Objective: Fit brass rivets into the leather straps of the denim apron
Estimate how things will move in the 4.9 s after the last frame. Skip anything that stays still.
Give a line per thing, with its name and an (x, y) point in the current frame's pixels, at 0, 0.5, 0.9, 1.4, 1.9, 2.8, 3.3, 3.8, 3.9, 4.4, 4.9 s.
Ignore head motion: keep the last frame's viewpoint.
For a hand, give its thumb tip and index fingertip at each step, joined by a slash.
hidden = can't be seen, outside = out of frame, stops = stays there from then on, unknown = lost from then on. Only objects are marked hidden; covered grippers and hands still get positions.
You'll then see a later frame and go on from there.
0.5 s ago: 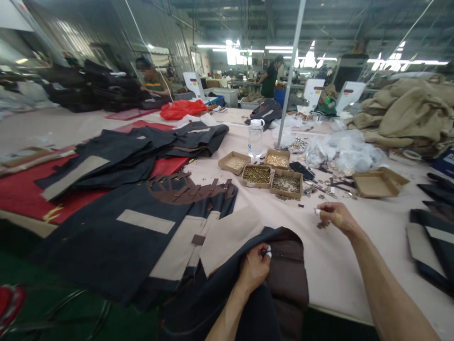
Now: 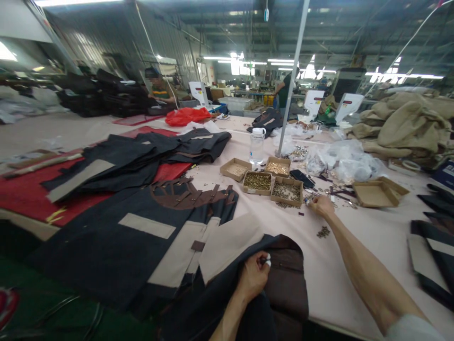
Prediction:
dark denim apron with brown leather panel: (266, 298) (259, 321) (262, 325) (256, 329) (256, 329) (257, 331) (260, 330) (255, 332) (256, 334) (259, 332) (263, 331)
left hand: (266, 265)/(269, 258) (275, 268)/(275, 262) (276, 270)/(277, 273) (275, 277)/(274, 269) (276, 279)/(274, 270) (272, 271)/(271, 263) (275, 269)/(274, 262) (273, 265)/(270, 265) (274, 267)/(270, 267) (275, 270)/(274, 270) (280, 277)/(278, 275)

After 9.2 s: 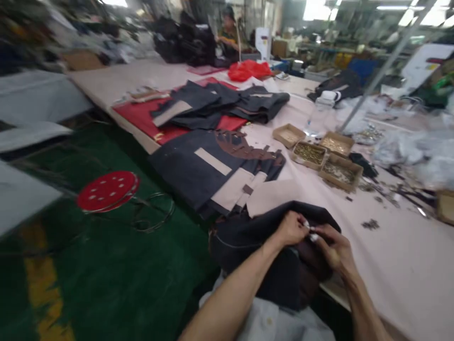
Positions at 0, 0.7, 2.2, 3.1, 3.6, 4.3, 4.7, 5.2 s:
dark denim apron with brown leather panel: hidden (287, 260) (286, 258) (290, 254) (285, 246) (287, 245) (287, 246) (287, 255)

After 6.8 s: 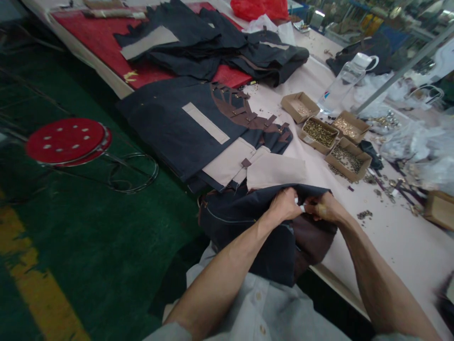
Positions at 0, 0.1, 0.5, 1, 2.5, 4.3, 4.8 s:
dark denim apron with brown leather panel: (277, 237) (277, 236) (277, 237) (275, 251) (428, 187) (362, 204) (326, 181)
left hand: (298, 210)/(298, 206) (296, 209)/(297, 205) (295, 206)/(297, 203) (300, 217)/(303, 214) (390, 213)/(379, 192) (345, 144)/(348, 149) (318, 147)/(325, 132)
right hand: (308, 209)/(309, 210) (308, 208)/(309, 209) (306, 206)/(308, 206) (337, 228)/(351, 218) outside unknown

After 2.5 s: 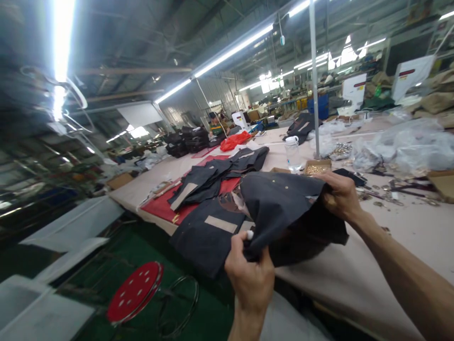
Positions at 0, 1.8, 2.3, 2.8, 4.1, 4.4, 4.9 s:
dark denim apron with brown leather panel: (291, 216) (301, 232) (293, 225) (288, 242) (298, 254) stops
left hand: (262, 238)/(252, 234) (274, 206)/(278, 207) (277, 208)/(276, 198) (315, 255)/(317, 231) (319, 264)/(329, 258) (322, 262)/(327, 259) (323, 255)/(320, 245)

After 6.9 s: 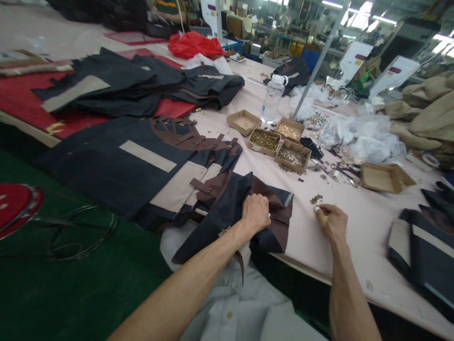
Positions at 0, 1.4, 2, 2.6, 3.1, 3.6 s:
left hand: (265, 215)/(265, 211) (255, 221)/(265, 215) (253, 220)/(263, 214) (254, 220)/(260, 214) (247, 225)/(252, 216) (257, 227)/(259, 222)
right hand: (318, 210)/(318, 207) (273, 219)/(272, 211) (268, 222)/(270, 211) (267, 220)/(269, 211) (269, 224)/(263, 218) (265, 220)/(264, 218)

